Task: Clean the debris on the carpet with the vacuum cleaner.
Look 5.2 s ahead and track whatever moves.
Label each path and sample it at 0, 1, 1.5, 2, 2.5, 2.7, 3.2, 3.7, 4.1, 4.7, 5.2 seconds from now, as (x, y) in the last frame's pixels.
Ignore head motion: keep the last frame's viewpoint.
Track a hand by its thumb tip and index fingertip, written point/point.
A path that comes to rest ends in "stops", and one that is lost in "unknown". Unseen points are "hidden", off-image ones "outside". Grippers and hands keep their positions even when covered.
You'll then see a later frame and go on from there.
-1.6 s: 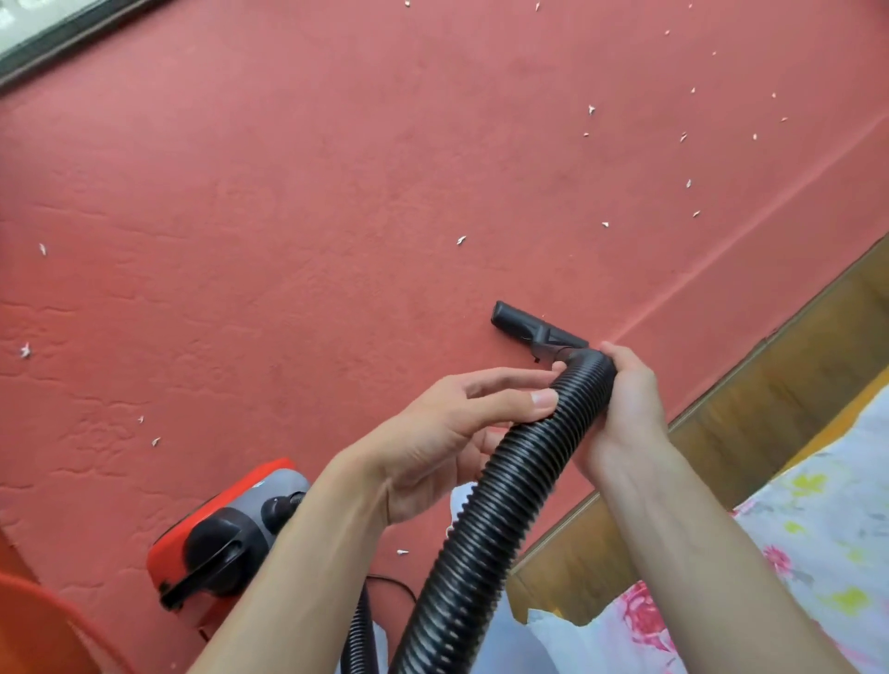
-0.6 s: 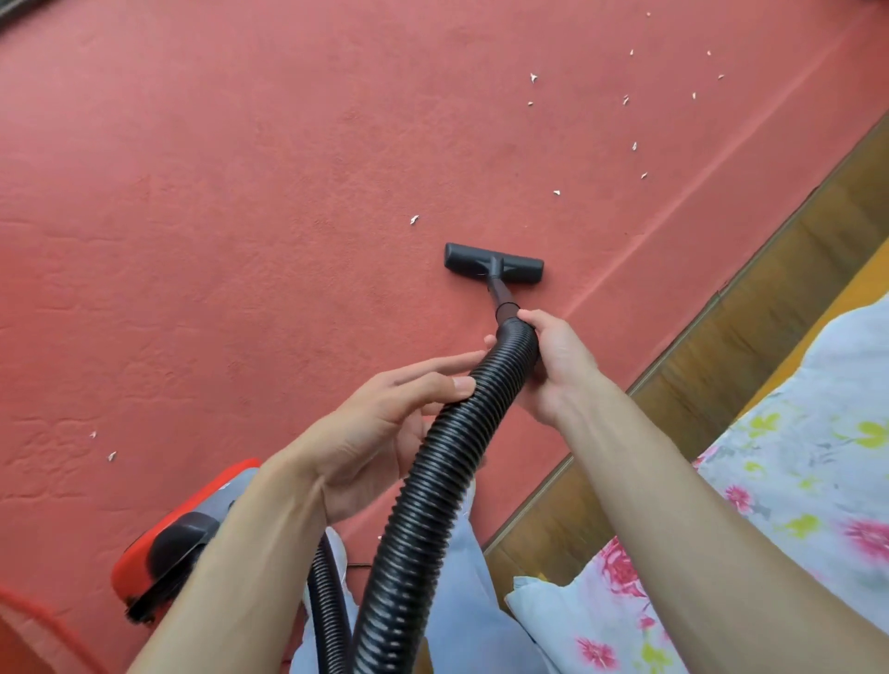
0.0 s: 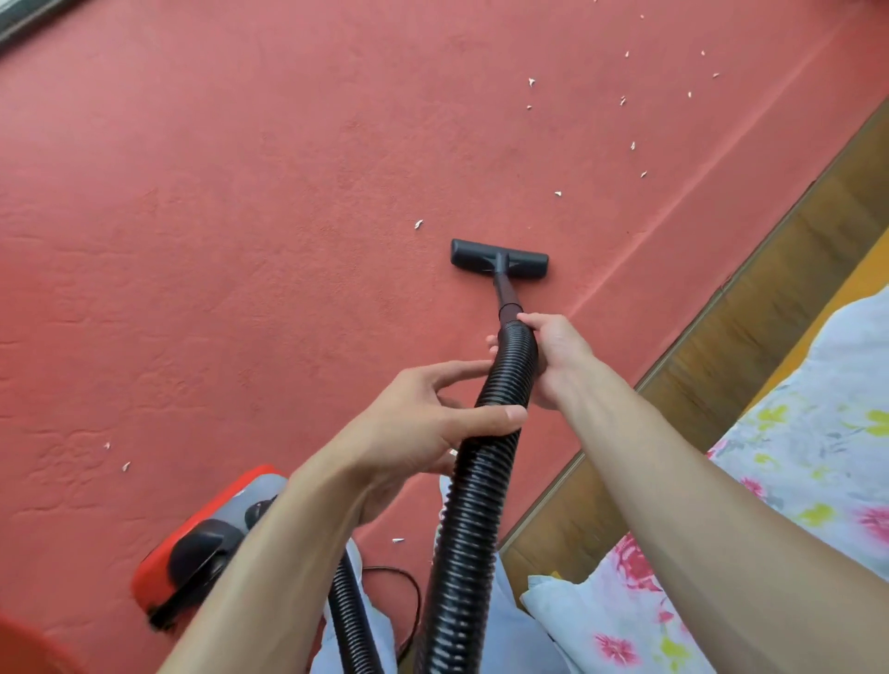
vacuum cleaner with black ribbed hose and floor nozzle: (513, 361) (516, 387) (564, 390) (566, 368) (558, 307) (536, 299) (446, 309) (342, 220) (273, 226) (338, 109) (461, 53)
left hand: (519, 418)/(507, 366) (513, 453)/(498, 411) (568, 457)/(550, 418) (583, 425)/(554, 390) (578, 355)/(545, 330) (549, 351)/(518, 329) (440, 357)/(433, 345) (261, 220)/(286, 229) (165, 123)/(191, 156) (277, 31)/(279, 55) outside
right hand: (512, 321)/(496, 336) (514, 348)/(503, 363) (556, 353)/(545, 362) (559, 334)/(544, 349) (551, 271)/(535, 283) (524, 264)/(507, 280) (437, 264)/(423, 294) (364, 186)/(358, 216) (336, 204)/(332, 222) (386, 114)/(349, 122) (489, 72)/(463, 74)

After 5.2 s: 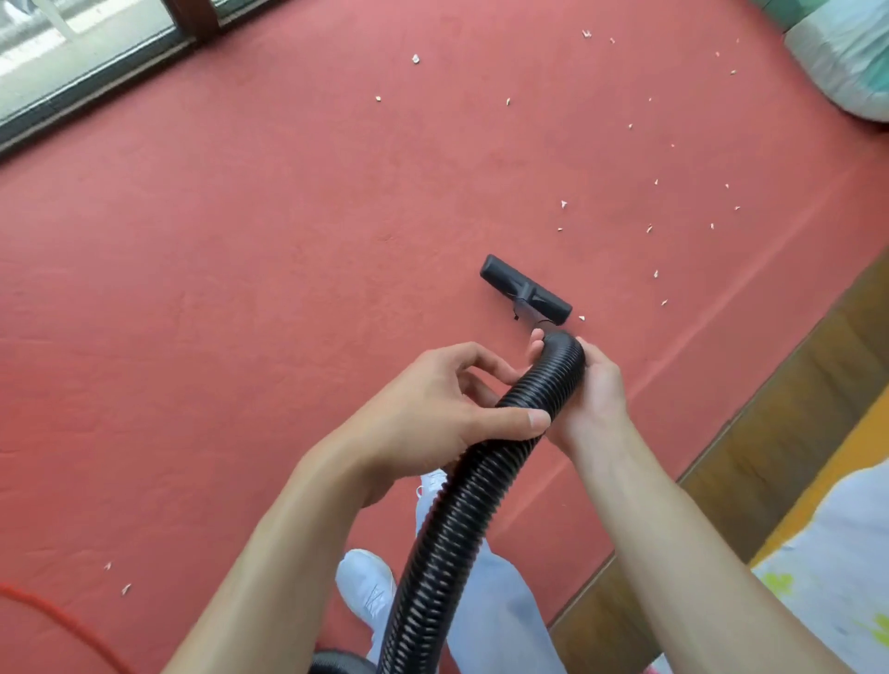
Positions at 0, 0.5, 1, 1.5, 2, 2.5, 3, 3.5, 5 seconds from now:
vacuum cleaner with black ribbed hose and floor nozzle: (551, 375) (578, 382) (580, 327) (542, 250) (469, 172) (511, 157) (602, 51) (550, 29) (387, 85)
left hand: (542, 419)/(525, 388) (569, 406)/(547, 407) (553, 359)/(556, 341) (550, 268)/(532, 242) (429, 170)/(423, 141) (487, 162)/(484, 147) (598, 9)/(595, 20) outside/(548, 14) (395, 78)/(387, 99)
right hand: (562, 336)/(535, 334) (596, 355)/(571, 354) (590, 293)/(571, 298) (555, 212)/(535, 224) (496, 154)/(481, 170) (529, 149)/(514, 148) (601, 47)/(591, 67) (532, 37)/(531, 59) (369, 63)/(375, 96)

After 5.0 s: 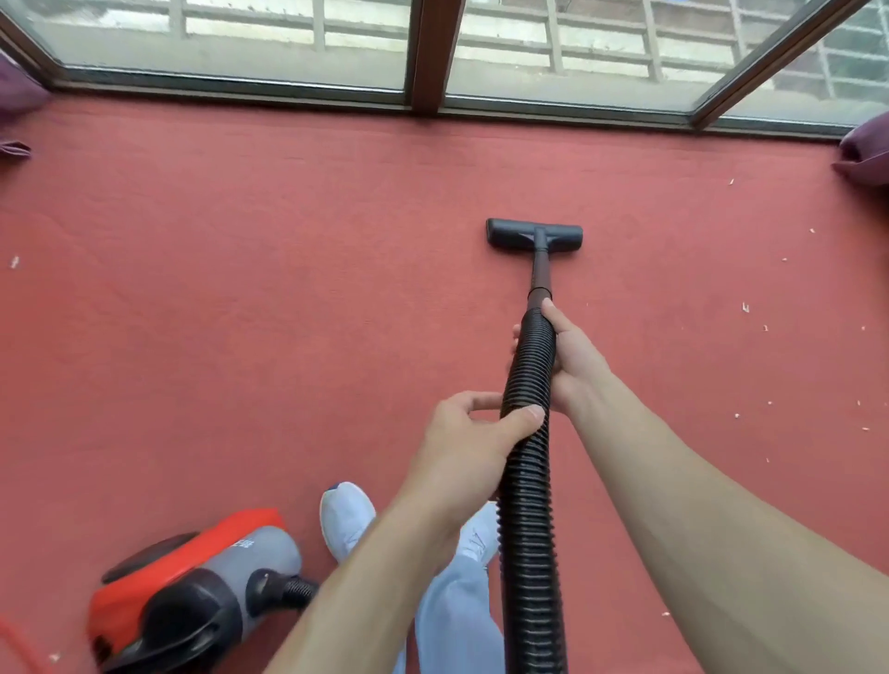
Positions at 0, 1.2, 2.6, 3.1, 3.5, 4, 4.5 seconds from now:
vacuum cleaner with black ribbed hose and floor nozzle: (533, 354) (644, 247) outside outside hidden hidden hidden
left hand: (544, 408)/(523, 398) (649, 269)/(639, 251) unknown
right hand: (532, 296)/(517, 324) (654, 214)/(617, 230) outside outside unknown

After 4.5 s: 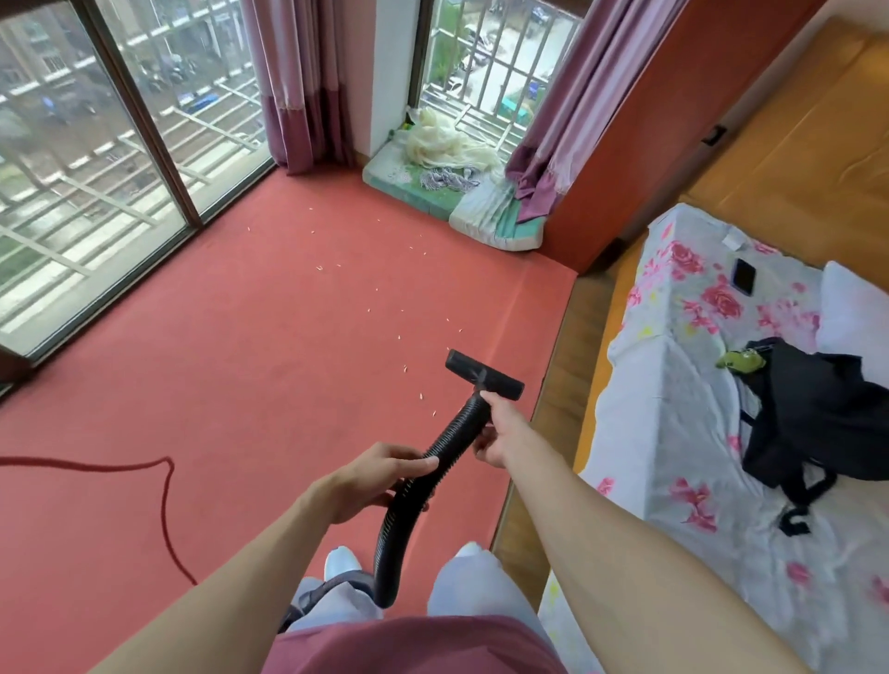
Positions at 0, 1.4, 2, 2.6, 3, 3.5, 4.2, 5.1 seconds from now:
vacuum cleaner with black ribbed hose and floor nozzle: (460, 432) (471, 432) (452, 434) (452, 415) (434, 415) (449, 411) (451, 399) (424, 398)
left hand: (438, 464)/(435, 482) (479, 442)/(467, 441) (457, 446)/(449, 450) (453, 419)/(442, 426) (439, 423)/(434, 428) (442, 415)/(436, 411) (448, 412)/(442, 408) (432, 416)/(422, 411)
right hand: (469, 395)/(469, 413) (466, 413)/(471, 421) (445, 420)/(447, 429) (444, 403)/(447, 412) (426, 401)/(426, 411) (448, 397)/(444, 406) (448, 380)/(444, 391) (416, 379)/(416, 388)

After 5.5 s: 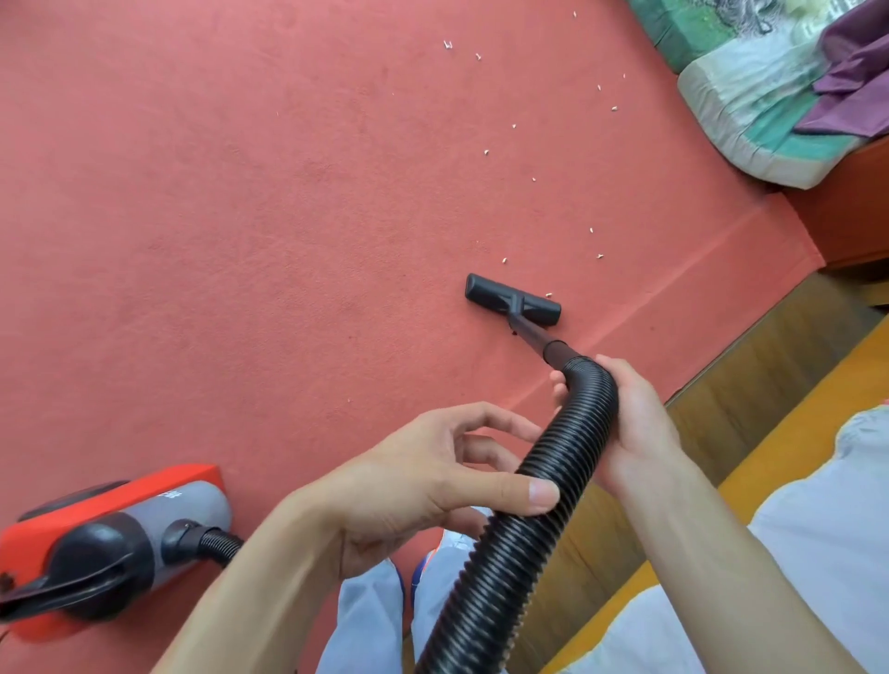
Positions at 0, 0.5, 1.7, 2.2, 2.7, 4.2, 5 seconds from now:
vacuum cleaner with black ribbed hose and floor nozzle: (586, 406) (547, 392) (583, 395) (601, 393) (518, 308) (574, 163) (514, 149)
left hand: (546, 505)/(545, 446) (540, 477)/(522, 438) (542, 451)/(544, 413) (551, 498)/(559, 450) (498, 376)/(491, 353) (562, 162)/(557, 181) (482, 98)/(485, 184)
right hand: (583, 353)/(554, 365) (551, 339)/(531, 350) (597, 349)/(572, 356) (602, 332)/(570, 351) (530, 257)/(504, 281) (567, 151)/(550, 177) (521, 128)/(503, 163)

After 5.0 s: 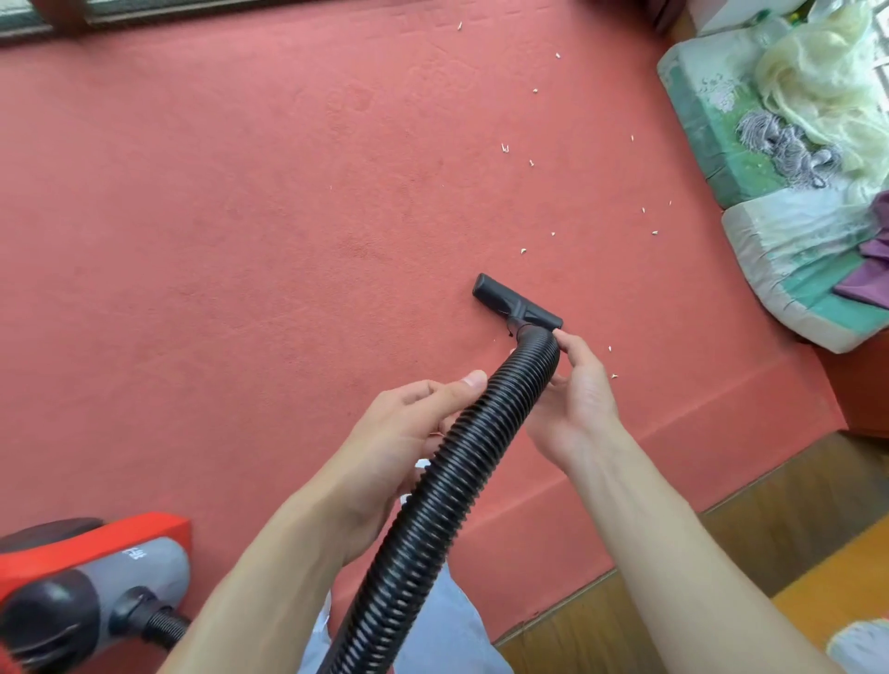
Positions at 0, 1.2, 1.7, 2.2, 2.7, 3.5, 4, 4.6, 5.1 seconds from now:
vacuum cleaner with black ribbed hose and floor nozzle: (525, 372) (555, 334) (549, 321) (520, 280) (380, 167) outside outside (446, 7) outside
left hand: (492, 378)/(485, 427) (545, 412)/(523, 377) (556, 371)/(532, 346) (513, 364)/(494, 332) (346, 181)/(331, 186) outside outside (437, 9)/(422, 2) outside
right hand: (540, 331)/(519, 348) (560, 291)/(531, 308) (555, 280)/(539, 300) (507, 244)/(497, 265) (394, 141)/(399, 174) outside outside/(433, 32) outside/(455, 32) outside/(433, 6)

